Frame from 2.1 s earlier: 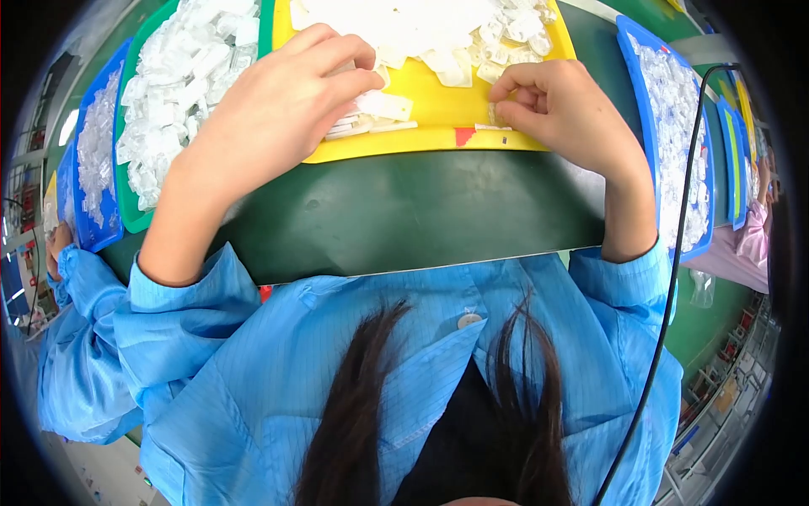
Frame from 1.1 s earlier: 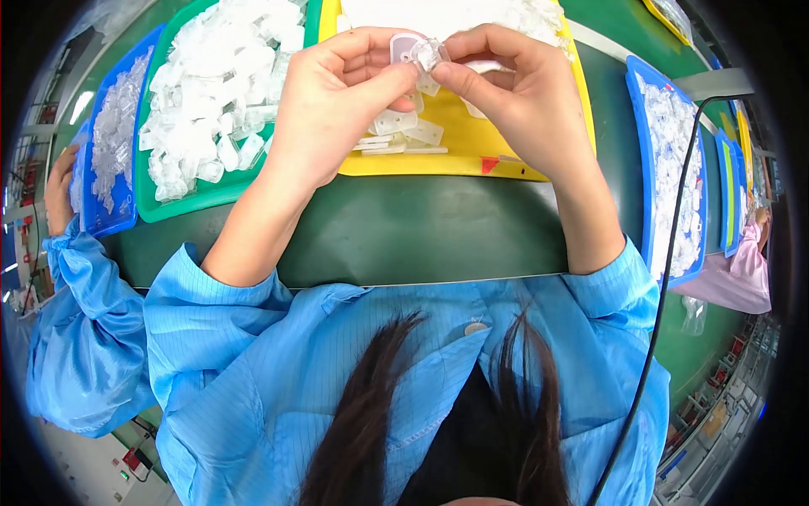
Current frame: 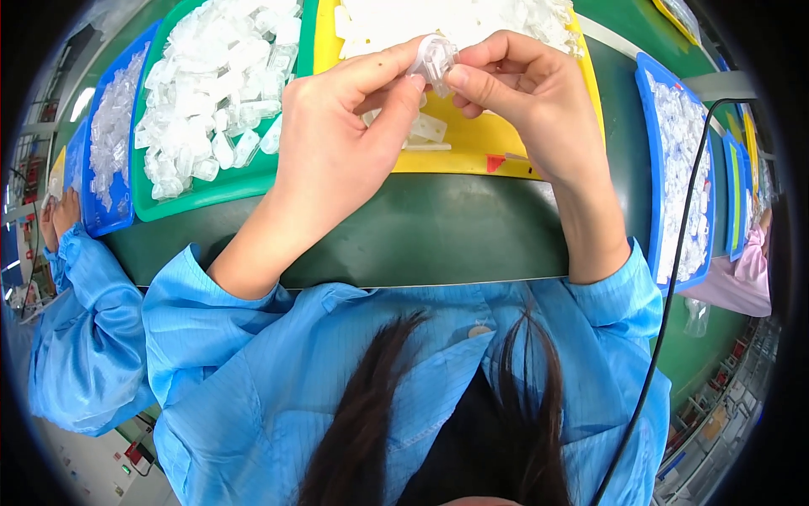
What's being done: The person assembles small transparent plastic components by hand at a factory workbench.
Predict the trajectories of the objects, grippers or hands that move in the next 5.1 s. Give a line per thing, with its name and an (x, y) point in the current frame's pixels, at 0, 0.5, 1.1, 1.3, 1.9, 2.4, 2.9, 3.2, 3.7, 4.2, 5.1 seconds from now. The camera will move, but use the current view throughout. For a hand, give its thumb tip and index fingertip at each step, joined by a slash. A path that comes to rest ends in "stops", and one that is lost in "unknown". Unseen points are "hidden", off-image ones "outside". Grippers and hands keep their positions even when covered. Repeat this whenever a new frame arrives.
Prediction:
white plastic base: (427, 56) (431, 61) (432, 67) (432, 70) (428, 54) (418, 75) (417, 68) (423, 75) (425, 66) (423, 73) (414, 58)
clear plastic clip: (437, 62) (440, 67) (441, 70) (438, 73) (431, 64) (418, 83) (425, 78) (428, 82) (430, 76) (428, 80) (427, 66)
left hand: (415, 85)/(429, 47) (419, 84)/(436, 41) (416, 94)/(425, 53) (424, 98)/(428, 57) (427, 87)/(430, 53) (435, 101)/(439, 68) (401, 80)/(415, 53) (403, 80)/(422, 61) (402, 72)/(429, 56) (400, 72)/(441, 67) (406, 59)/(418, 33)
right hand: (457, 77)/(457, 72) (452, 74)/(455, 70) (447, 76)/(452, 76) (446, 78)/(452, 75) (438, 82)/(453, 67) (448, 98)/(458, 83) (448, 90)/(456, 69) (454, 103)/(458, 64) (452, 100)/(463, 68) (448, 95)/(461, 68) (444, 96)/(461, 78)

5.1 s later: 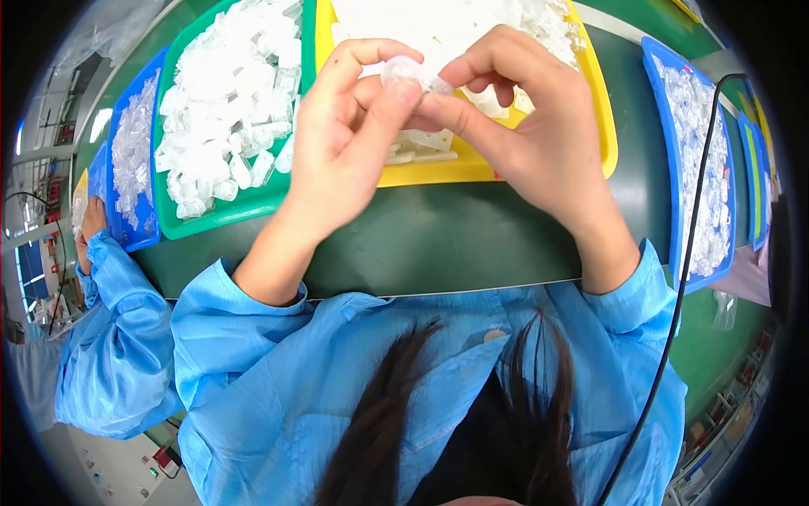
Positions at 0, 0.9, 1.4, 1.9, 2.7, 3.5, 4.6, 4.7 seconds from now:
white plastic base: hidden hidden hidden (438, 81) (422, 65) (432, 74) stops
left hand: (396, 75)/(406, 46) (302, 46)/(290, 6) (379, 126)/(377, 111) (441, 97)/(452, 57) (418, 92)/(429, 55) (421, 99)/(436, 52) (431, 113)/(420, 69) (432, 111)/(423, 67)
right hand: (439, 107)/(453, 86) (512, 27)/(504, 43) (554, 93)/(558, 87) (539, 91)/(533, 70) (453, 81)/(454, 72) (453, 83)/(457, 77) (442, 93)/(454, 82) (442, 92)/(456, 81)

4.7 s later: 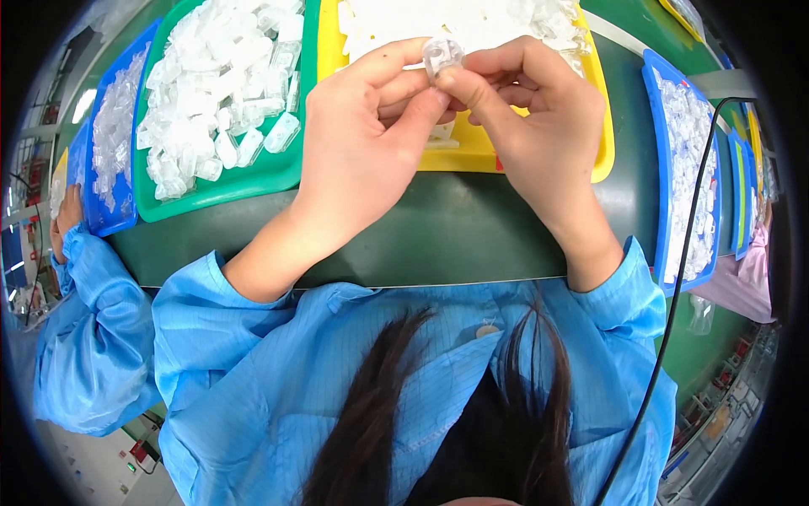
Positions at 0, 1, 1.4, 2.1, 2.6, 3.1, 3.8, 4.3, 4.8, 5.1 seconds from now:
white plastic base: (441, 54) (424, 69) (413, 61) (432, 83) (437, 91) (434, 74) (436, 75) (447, 69) (443, 43) (447, 52)
clear plastic clip: (445, 61) (423, 76) (419, 73) (437, 91) (446, 95) (442, 81) (443, 84) (450, 77) (447, 50) (449, 57)
left hand: (439, 97)/(432, 52) (427, 82)/(440, 60) (398, 66)/(392, 40) (435, 110)/(419, 66) (440, 113)/(437, 77) (434, 91)/(438, 61) (426, 88)/(443, 58) (426, 46)/(446, 71) (445, 63)/(451, 39) (435, 78)/(435, 40)
right hand: (452, 78)/(466, 69) (460, 109)/(472, 88) (462, 83)/(473, 55) (456, 113)/(464, 64) (463, 114)/(465, 68) (470, 90)/(489, 61) (462, 101)/(488, 74) (466, 56)/(444, 104) (454, 73)/(469, 78) (450, 88)/(462, 82)

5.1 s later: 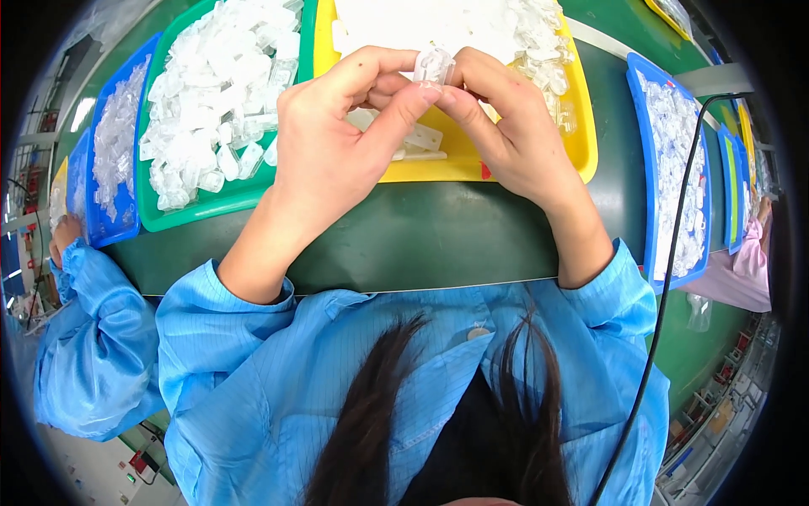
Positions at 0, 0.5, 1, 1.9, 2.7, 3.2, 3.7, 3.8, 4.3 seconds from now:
white plastic base: hidden hidden (422, 131) (383, 54) (415, 61) (417, 70) (424, 70) (421, 71) (411, 68)
clear plastic clip: hidden hidden hidden (437, 57) (429, 75) (427, 78) (432, 76) (431, 77) (425, 77)
left hand: (421, 92)/(421, 55) (155, 57)/(142, 41) (413, 134)/(424, 118) (405, 67)/(409, 41) (413, 87)/(420, 50) (410, 90)/(420, 53) (406, 92)/(421, 58) (407, 91)/(424, 54) (398, 91)/(412, 48)
right hand: (436, 101)/(447, 94) (567, 63)/(566, 62) (537, 92)/(545, 87) (447, 65)/(433, 52) (440, 80)/(441, 71) (443, 83)/(442, 74) (444, 85)/(445, 77) (442, 88)/(443, 78) (442, 87)/(437, 73)

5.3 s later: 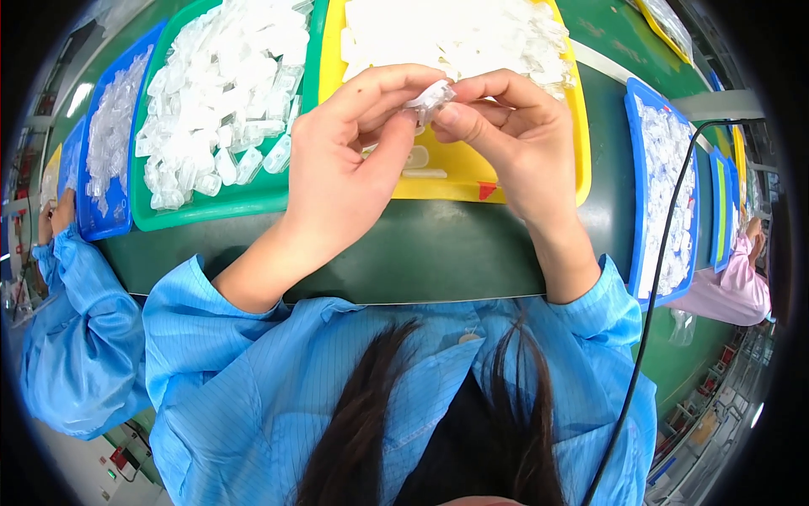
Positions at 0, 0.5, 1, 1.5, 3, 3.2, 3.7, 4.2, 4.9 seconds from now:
clear plastic clip: (430, 106) (439, 104) (436, 102) (442, 93) (422, 111) stops
left hand: (409, 116)/(437, 77) (413, 121)/(437, 80) (412, 129)/(427, 76) (415, 115)/(430, 74) (387, 99)/(414, 83) (394, 105)/(421, 89) (389, 109)/(417, 88) (391, 101)/(424, 88) (399, 98)/(425, 82)
right hand: (447, 113)/(446, 97) (453, 109)/(449, 99) (442, 107)/(445, 101) (442, 107)/(450, 98) (440, 140)/(446, 104) (441, 131)/(446, 99) (447, 124)/(452, 93) (451, 122)/(461, 90) (441, 122)/(462, 110)

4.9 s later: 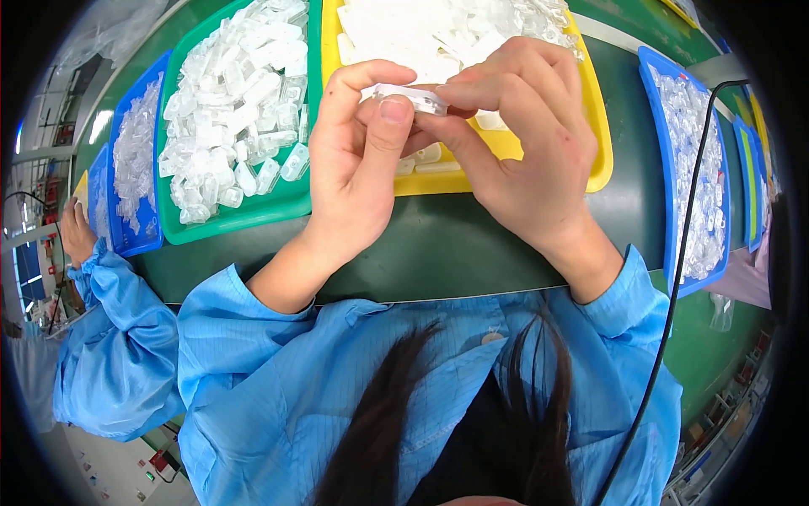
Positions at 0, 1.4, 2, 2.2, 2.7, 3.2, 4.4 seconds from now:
white plastic base: (411, 97) (424, 127) (406, 105) (410, 101) (405, 123) (404, 112) (422, 108)
clear plastic clip: (418, 104) (425, 133) (411, 116) (415, 111) (411, 134) (411, 129) (426, 114)
left hand: (391, 97)/(417, 77) (418, 95)/(431, 100) (379, 106)/(399, 81) (380, 99)/(399, 78) (392, 127)/(404, 95) (393, 94)/(411, 89) (414, 97)/(439, 109)
right hand: (440, 116)/(455, 101) (426, 124)/(429, 148) (425, 140)/(478, 127) (417, 143)/(467, 129) (413, 168)/(453, 148) (421, 146)/(440, 151) (443, 87)/(465, 146)

